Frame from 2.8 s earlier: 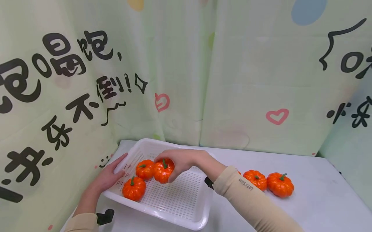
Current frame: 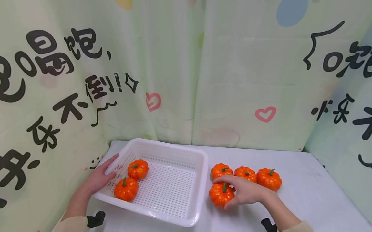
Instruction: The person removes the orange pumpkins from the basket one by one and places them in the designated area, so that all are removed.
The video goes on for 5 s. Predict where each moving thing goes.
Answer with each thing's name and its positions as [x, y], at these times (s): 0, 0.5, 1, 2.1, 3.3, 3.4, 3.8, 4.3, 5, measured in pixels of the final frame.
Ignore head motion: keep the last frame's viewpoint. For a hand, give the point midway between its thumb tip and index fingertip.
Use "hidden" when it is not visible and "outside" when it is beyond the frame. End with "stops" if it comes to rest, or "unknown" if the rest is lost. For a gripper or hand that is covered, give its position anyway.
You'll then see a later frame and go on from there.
small orange pumpkin: [221, 195] [224, 201] stops
right hand: [223, 192] [225, 199] [225, 200] [226, 178] [202, 159] [200, 157] [190, 154] [179, 153] [166, 153]

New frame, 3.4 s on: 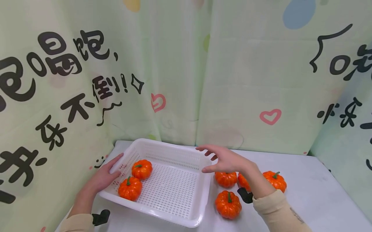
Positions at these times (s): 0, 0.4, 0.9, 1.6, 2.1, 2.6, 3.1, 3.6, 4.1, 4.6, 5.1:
right hand: [204, 159] [194, 155] [183, 154] [170, 153] [161, 156] [155, 160] [151, 163] [147, 166] [146, 168] [146, 167] [151, 163]

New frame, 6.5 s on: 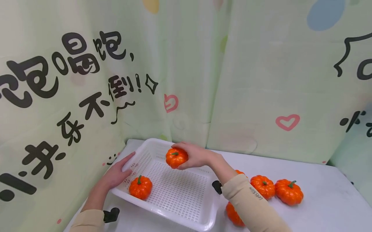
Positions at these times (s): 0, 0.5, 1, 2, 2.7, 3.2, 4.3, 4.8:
small orange pumpkin: [176, 157] [189, 155] [207, 155] [247, 174] [259, 191] [268, 202] [271, 214] [271, 214]
right hand: [181, 156] [192, 155] [209, 154] [246, 172] [257, 187] [265, 200] [269, 213] [271, 212]

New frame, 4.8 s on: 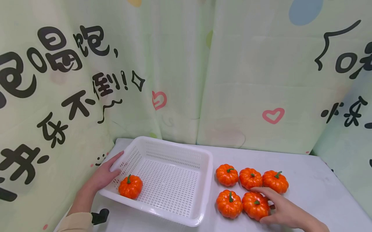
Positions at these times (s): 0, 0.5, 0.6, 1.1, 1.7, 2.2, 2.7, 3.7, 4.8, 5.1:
right hand: [258, 202] [259, 193] [259, 189] [247, 173] [233, 162] [218, 154] [201, 149] [170, 144] [143, 164] [141, 171]

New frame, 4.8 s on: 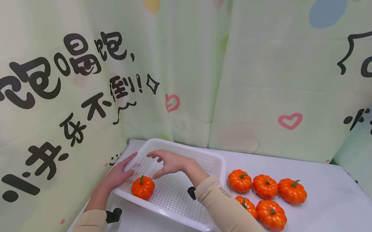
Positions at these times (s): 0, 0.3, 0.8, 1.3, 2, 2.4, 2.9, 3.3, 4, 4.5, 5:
small orange pumpkin: [142, 188] [142, 188] [142, 188] [142, 187] [142, 187] [143, 185] [150, 180] [159, 180] [178, 171] [201, 171] [228, 173]
right hand: [156, 166] [153, 172] [150, 180] [147, 186] [147, 187] [149, 184] [155, 179] [163, 179] [182, 171] [205, 169] [231, 171]

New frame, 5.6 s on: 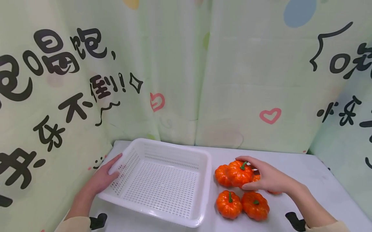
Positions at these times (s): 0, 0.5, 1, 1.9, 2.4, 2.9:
small orange pumpkin: [240, 173] [262, 179] [275, 188] [283, 203] stops
right hand: [242, 170] [263, 175] [276, 184] [284, 197] [283, 199] [283, 200]

